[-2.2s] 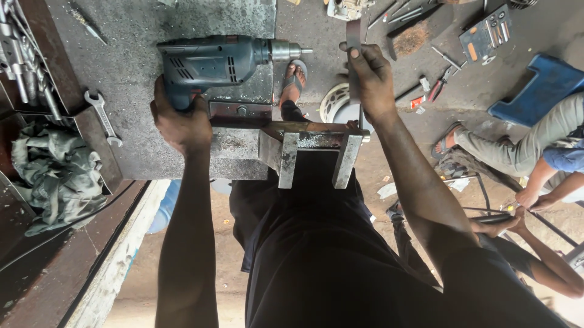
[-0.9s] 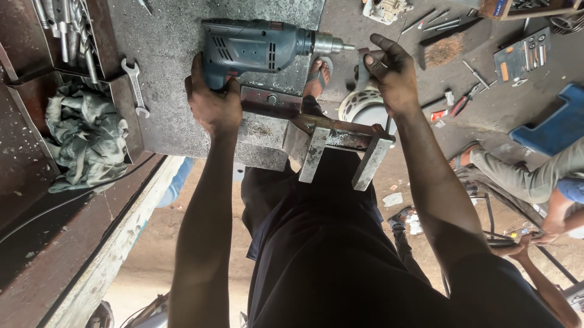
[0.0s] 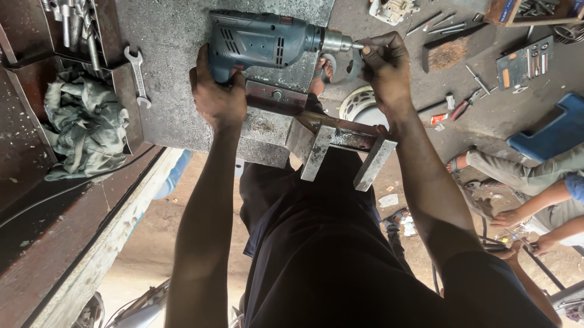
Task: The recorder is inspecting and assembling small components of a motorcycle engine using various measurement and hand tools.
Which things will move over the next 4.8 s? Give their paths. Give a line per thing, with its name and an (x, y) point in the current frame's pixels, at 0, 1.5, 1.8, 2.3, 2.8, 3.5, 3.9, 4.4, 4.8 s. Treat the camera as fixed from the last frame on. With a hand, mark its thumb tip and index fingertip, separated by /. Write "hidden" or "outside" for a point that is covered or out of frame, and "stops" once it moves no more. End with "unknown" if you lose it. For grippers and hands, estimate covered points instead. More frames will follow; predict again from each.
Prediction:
blue electric drill: (260, 41) (260, 47) (261, 53) (259, 53) stops
strip of emery cloth: (356, 64) (354, 68) (353, 67) (346, 68) (346, 62) (349, 62) (352, 79) (356, 81) (346, 62)
small metal valve guide: (358, 46) (355, 51) (353, 54) stops
left hand: (234, 77)/(202, 45) (231, 82)/(201, 51) (238, 88)/(205, 64) (233, 87)/(207, 59) (230, 89)/(205, 60) (233, 88)/(206, 60) (232, 89)/(206, 61) (232, 89)/(206, 62) (231, 78)/(200, 56)
right hand: (366, 47)/(371, 43) (360, 54)/(359, 49) (358, 61)/(358, 51) (355, 57)/(354, 49) (349, 60)/(351, 52) (351, 59)/(353, 50) (358, 53)/(354, 51) (360, 58)/(358, 53) (354, 61)/(356, 53)

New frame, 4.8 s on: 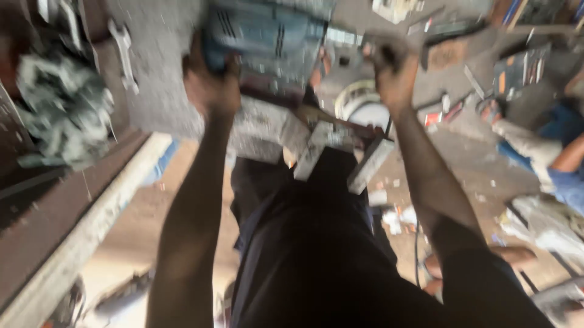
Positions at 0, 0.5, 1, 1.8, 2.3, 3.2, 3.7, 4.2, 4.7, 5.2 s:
blue electric drill: (260, 32) (265, 32) (263, 32) (267, 34) (266, 32) (272, 36) (275, 49) (264, 69) (271, 77) (271, 77)
strip of emery cloth: (358, 55) (363, 53) (353, 67) (357, 69) (358, 67) (364, 75) hidden hidden hidden hidden
blue-framed micrometer: hidden hidden hidden hidden hidden hidden hidden outside (340, 28) (325, 124)
small metal valve guide: (364, 45) (364, 44) (362, 45) (366, 49) (366, 47) (374, 55) (372, 75) (363, 86) hidden hidden
small metal valve guide: hidden hidden hidden hidden hidden hidden hidden outside (290, 54) (304, 157)
left hand: (230, 55)/(197, 24) (231, 69)/(204, 31) (230, 69)/(203, 32) (234, 69)/(206, 32) (236, 67)/(206, 32) (238, 69)/(212, 32) (254, 72)/(213, 32) (289, 41)/(286, 28) outside (298, 145)/(302, 130)
right hand: (366, 55)/(370, 46) (369, 48)/(372, 41) (366, 53)/(370, 43) (365, 56)/(369, 47) (366, 54)/(370, 46) (379, 61)/(383, 54) (469, 11)/outside outside (343, 41)/(349, 38) (330, 143)/(336, 123)

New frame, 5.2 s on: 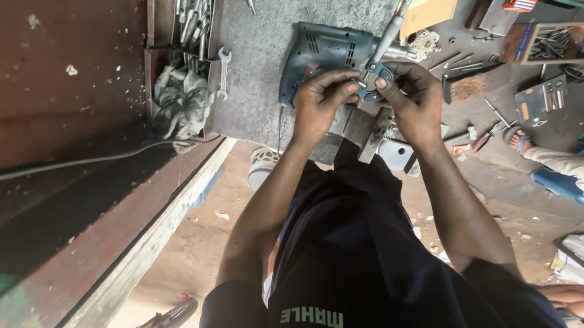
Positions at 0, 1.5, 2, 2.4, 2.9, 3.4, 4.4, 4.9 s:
blue-framed micrometer: (375, 67) (392, 132) (393, 132) (399, 142) (385, 126) (389, 153) (395, 132) (402, 133)
small metal valve guide: (360, 84) (376, 156) (376, 159) (380, 165) (373, 156) (365, 147) (381, 157) hidden
left hand: (353, 85)/(357, 74) (371, 159)/(371, 141) (372, 162)/(375, 144) (374, 169)/(374, 149) (369, 159)/(367, 142) (358, 146)/(358, 149) (378, 156)/(373, 153) (362, 116)/(372, 120)
right hand: (380, 81)/(383, 69) (406, 117)/(398, 104) (394, 120)/(407, 114) (401, 130)/(412, 120) (396, 143)/(393, 136) (383, 172)/(394, 154) (394, 164)/(406, 140) (403, 145)/(407, 129)

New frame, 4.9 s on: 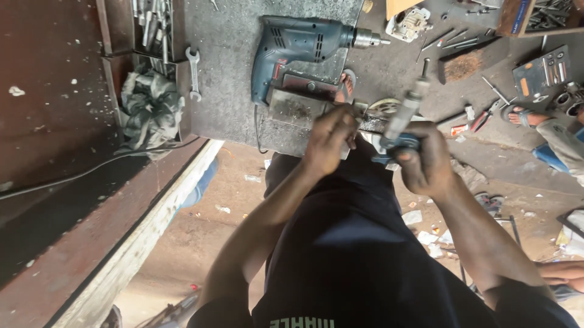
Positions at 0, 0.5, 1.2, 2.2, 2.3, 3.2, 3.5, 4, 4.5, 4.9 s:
blue electric drill: (299, 41) (282, 34) stops
blue-framed micrometer: (394, 135) (386, 13) (386, 5) (392, 4) (390, 4) (398, 3) outside stops
small metal valve guide: (385, 42) (375, 30) stops
left hand: (351, 120)/(362, 121) (365, 21)/(355, 7) (361, 46)/(358, 15) stops
right hand: (396, 149)/(400, 129) (392, 25)/(387, 32) (388, 17)/(381, 25) (397, 20)/(389, 27) (394, 20)/(387, 26) (404, 20)/(396, 27) (400, 17)/(393, 24) stops

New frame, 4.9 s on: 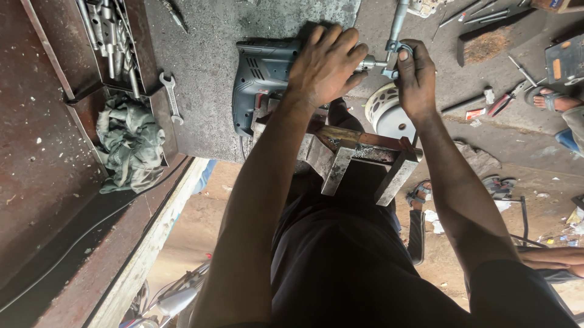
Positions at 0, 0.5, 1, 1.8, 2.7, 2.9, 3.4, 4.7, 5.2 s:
blue electric drill: (273, 63) (272, 64) (272, 66) (269, 67) (193, 106) (175, 102) (183, 93) (179, 72) (180, 70)
blue-framed micrometer: (393, 44) (390, 43) (388, 44) (411, 68) (235, 2) stops
small metal valve guide: (381, 64) (381, 63) (382, 64) (378, 60) (289, 87) (247, 93) (223, 80) (184, 51) (185, 51)
steel chuck key: hidden hidden hidden hidden hidden hidden hidden (191, 89) (210, 65)
left hand: (363, 76)/(359, 46) (364, 75)/(360, 45) (363, 76)/(360, 46) (361, 77)/(359, 41) (274, 104)/(259, 70) (245, 101)/(220, 78) (221, 87)/(197, 70) (209, 65)/(166, 49) (204, 63)/(166, 48)
right hand: (404, 52)/(395, 51) (401, 49)/(393, 49) (396, 50)/(391, 48) (418, 57)/(411, 65) (303, 34)/(302, 18) outside outside (178, 93)/(185, 128) (192, 95)/(211, 106)

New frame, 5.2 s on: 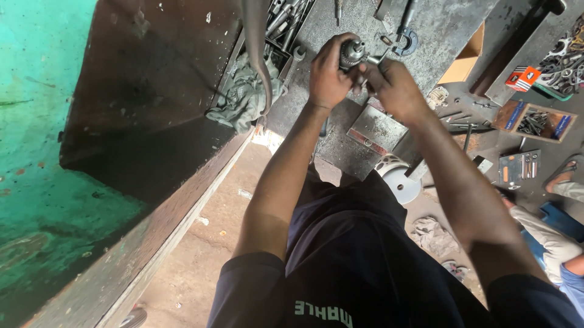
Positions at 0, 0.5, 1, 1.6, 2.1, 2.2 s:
blue electric drill: (349, 55) (355, 57) (356, 66) (330, 70) (395, 90) (395, 90)
small metal valve guide: (360, 46) (366, 49) (382, 57) hidden hidden hidden
steel chuck key: (375, 60) (385, 56) (381, 8) stops
left hand: (362, 60)/(354, 37) (377, 64)/(353, 39) (373, 71)/(356, 42) (361, 72)/(363, 55) (445, 197)/(444, 198) (456, 221)/(461, 220)
right hand: (365, 69)/(365, 84) (382, 64)/(380, 73) (367, 63)/(374, 49) (491, 234)/(493, 242) (361, 290)/(361, 286) (367, 282)/(366, 283)

